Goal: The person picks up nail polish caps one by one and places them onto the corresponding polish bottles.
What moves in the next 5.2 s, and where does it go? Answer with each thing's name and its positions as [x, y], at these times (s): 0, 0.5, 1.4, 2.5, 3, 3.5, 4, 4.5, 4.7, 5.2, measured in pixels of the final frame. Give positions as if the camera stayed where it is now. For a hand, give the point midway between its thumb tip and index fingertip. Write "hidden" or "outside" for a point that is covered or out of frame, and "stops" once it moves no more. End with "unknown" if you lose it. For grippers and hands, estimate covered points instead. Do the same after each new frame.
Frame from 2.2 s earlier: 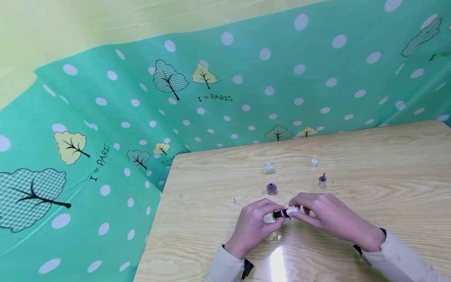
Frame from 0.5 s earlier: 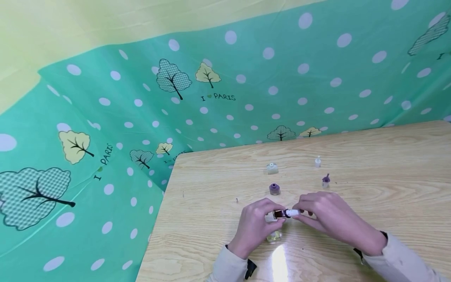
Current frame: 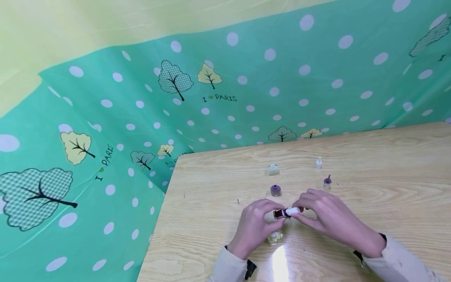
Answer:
white cap of dark red polish: [292, 211] [289, 209] [278, 208] [274, 208] stops
left hand: [284, 216] [281, 215] [272, 213] [270, 215] [265, 210] [264, 205] [264, 201] [266, 198] [268, 196] [271, 192]
right hand: [290, 215] [288, 214] [302, 209] [312, 208] [319, 204] [327, 201] [335, 194] [331, 190] [329, 188] [325, 189]

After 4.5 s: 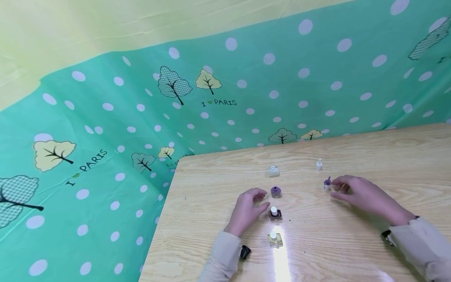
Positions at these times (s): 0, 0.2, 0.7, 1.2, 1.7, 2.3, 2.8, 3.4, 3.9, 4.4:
purple nail polish bottle: [276, 192] [276, 192] [276, 192] [276, 192] [274, 193] [269, 192] [265, 192] [266, 193] [268, 194] [273, 196]
white cap with purple brush: [327, 184] [327, 184] [328, 184] [327, 184] [328, 184] [325, 183] [321, 181] [316, 181] [312, 185] [305, 190]
left hand: [267, 201] [268, 199] [271, 194] [275, 194] [274, 196] [267, 195] [265, 195] [266, 195] [268, 196] [271, 199]
right hand: [331, 192] [329, 190] [324, 191] [324, 191] [325, 192] [325, 189] [324, 188] [319, 185] [313, 189] [307, 196]

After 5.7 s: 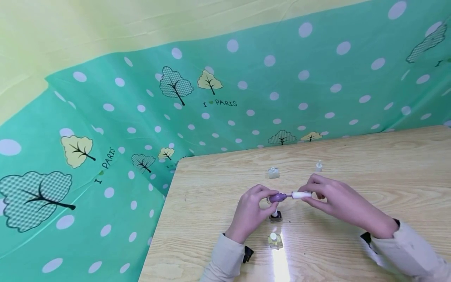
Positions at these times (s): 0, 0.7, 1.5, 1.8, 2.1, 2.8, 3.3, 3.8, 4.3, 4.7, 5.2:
white cap with purple brush: [300, 195] [295, 197] [294, 198] [294, 198] [293, 199] [294, 200] [295, 197] [296, 201] [293, 202] [295, 198] [295, 198]
left hand: [276, 200] [279, 202] [282, 202] stops

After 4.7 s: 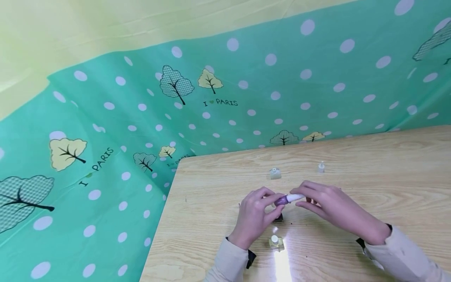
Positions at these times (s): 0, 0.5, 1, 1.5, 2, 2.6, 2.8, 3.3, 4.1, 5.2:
purple nail polish bottle: [280, 201] [281, 201] [280, 201] [281, 200] [278, 200] [278, 201] [279, 202] [277, 201] [271, 191] [273, 192]
white cap with purple brush: [295, 197] [294, 198] [294, 197] [292, 198] [293, 196] [291, 199] [290, 199] [287, 199] [280, 187] [274, 187]
left hand: [283, 204] [282, 202] [282, 203] [283, 202] [280, 202] [281, 204] [281, 204] [280, 203] [272, 193] [272, 196]
right hand: [293, 203] [295, 203] [294, 200] [296, 203] [294, 201] [293, 203] [294, 204] [292, 202] [295, 195] [307, 194]

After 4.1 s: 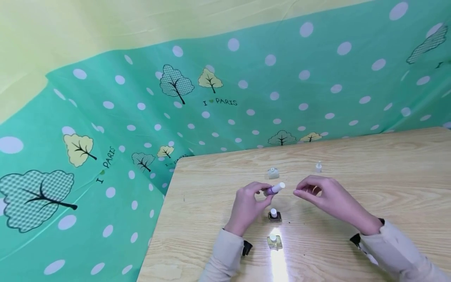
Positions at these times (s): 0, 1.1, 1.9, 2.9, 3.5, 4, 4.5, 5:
left hand: [271, 193] [271, 197] [271, 197] [262, 182] [264, 178] [268, 175] [270, 175] [267, 176]
right hand: [294, 195] [306, 195] [308, 193] [323, 174] [318, 168] [313, 170] [314, 173] [314, 174]

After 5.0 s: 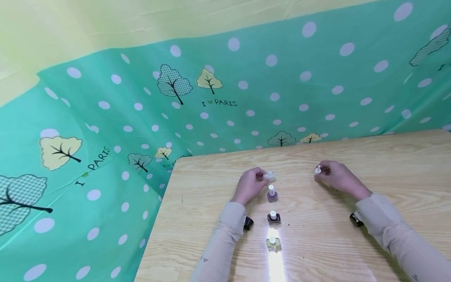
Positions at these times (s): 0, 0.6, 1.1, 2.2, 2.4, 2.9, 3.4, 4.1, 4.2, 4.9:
white nail polish bottle: [269, 177] [263, 174] [261, 178] [270, 190] [270, 190] [273, 192] [271, 193] [272, 197] stops
white cap with white brush: [318, 171] [315, 168] [312, 171] [299, 185] [297, 186] [295, 188] [288, 191] stops
left hand: [266, 178] [261, 175] [260, 179] [271, 192] [272, 192] [274, 194] [273, 195] [278, 198] stops
right hand: [314, 176] [314, 173] [309, 175] [297, 189] [296, 189] [293, 191] [286, 194] [287, 199] [287, 199] [285, 196]

